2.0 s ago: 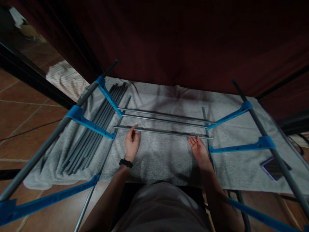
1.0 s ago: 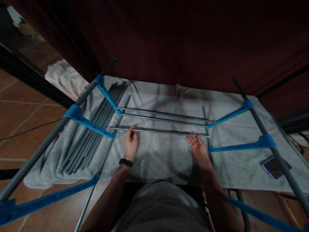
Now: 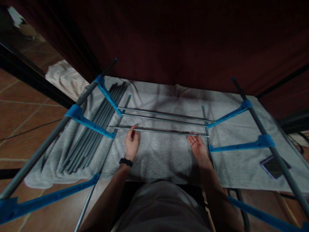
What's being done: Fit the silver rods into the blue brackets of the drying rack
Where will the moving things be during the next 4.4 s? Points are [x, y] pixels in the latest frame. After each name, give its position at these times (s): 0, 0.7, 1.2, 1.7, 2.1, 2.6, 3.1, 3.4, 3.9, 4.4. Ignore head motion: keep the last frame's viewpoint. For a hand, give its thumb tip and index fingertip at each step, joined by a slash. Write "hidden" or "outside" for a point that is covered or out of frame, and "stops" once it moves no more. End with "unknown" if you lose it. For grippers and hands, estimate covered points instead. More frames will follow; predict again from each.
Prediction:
left hand: [137, 132]/[135, 127] [137, 132]/[136, 128] [127, 129]/[125, 126] [126, 129]/[111, 127] [126, 127]/[109, 125] [128, 126]/[118, 124] [140, 126]/[137, 130] [147, 127]/[143, 130] [154, 129]/[149, 133] [153, 128]/[147, 134]
right hand: [197, 134]/[195, 134] [198, 134]/[196, 135] [201, 133]/[198, 137] [200, 137]/[201, 138] [201, 137]/[202, 139] [202, 136]/[202, 138] [201, 136]/[202, 139] [201, 136]/[201, 139] stops

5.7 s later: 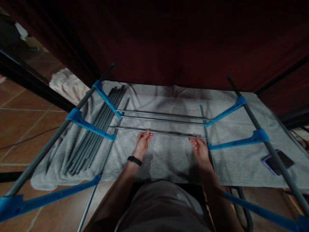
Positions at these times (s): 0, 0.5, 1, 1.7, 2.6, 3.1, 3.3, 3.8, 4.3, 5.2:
right hand: [195, 136]/[198, 141] [199, 135]/[199, 139] [196, 136]/[199, 141] [197, 135]/[198, 139] [204, 135]/[198, 137] [197, 136]/[196, 137] [200, 136]/[198, 138] [204, 135]/[198, 137] [203, 135]/[198, 137] [200, 135]/[198, 137]

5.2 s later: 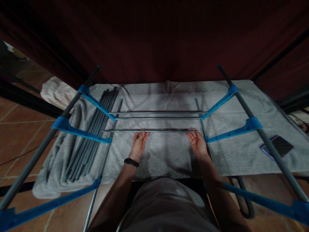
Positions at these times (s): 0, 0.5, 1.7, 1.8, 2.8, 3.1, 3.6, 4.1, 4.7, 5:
silver metal rod: [150, 131] [150, 130] [153, 131] [154, 131] [157, 132] [158, 132] [161, 132] [157, 132] [163, 129] [157, 129]
left hand: [147, 130]/[142, 134] [144, 129]/[141, 134] [145, 129]/[142, 133] [142, 129]/[141, 132] [139, 129]/[140, 132] [131, 128]/[133, 130] [129, 127]/[128, 134] [114, 126]/[115, 130] [128, 124]/[126, 127] [134, 125]/[133, 127]

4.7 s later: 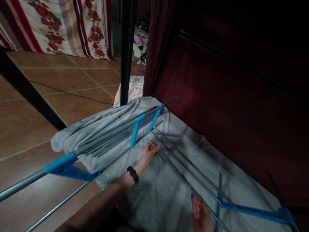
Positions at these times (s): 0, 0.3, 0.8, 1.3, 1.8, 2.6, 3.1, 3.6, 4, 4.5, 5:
silver metal rod: [182, 177] [180, 174] [178, 173] [181, 177] [178, 172] [171, 163] [170, 162] stops
left hand: [162, 147]/[156, 146] [164, 150]/[159, 150] [162, 150]/[160, 150] [162, 151]/[160, 151] [163, 153]/[159, 152] [162, 153]/[158, 151] [162, 151]/[157, 151] [163, 152]/[158, 151] [163, 152]/[158, 151] [162, 150]/[156, 151] [163, 153]/[156, 152]

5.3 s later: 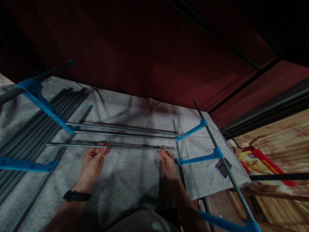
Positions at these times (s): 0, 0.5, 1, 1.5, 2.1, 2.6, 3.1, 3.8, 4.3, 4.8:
silver metal rod: [122, 148] [122, 148] [129, 149] [132, 149] [132, 151] [133, 151] [135, 151] [136, 151] [136, 151] [138, 150]
left hand: [109, 145]/[100, 150] [109, 146]/[102, 148] [106, 147]/[105, 147] [120, 150]/[119, 155] [118, 154]/[123, 151] [120, 154]/[124, 153] [114, 158]/[123, 149] [109, 156]/[116, 149] [102, 155]/[100, 145] unknown

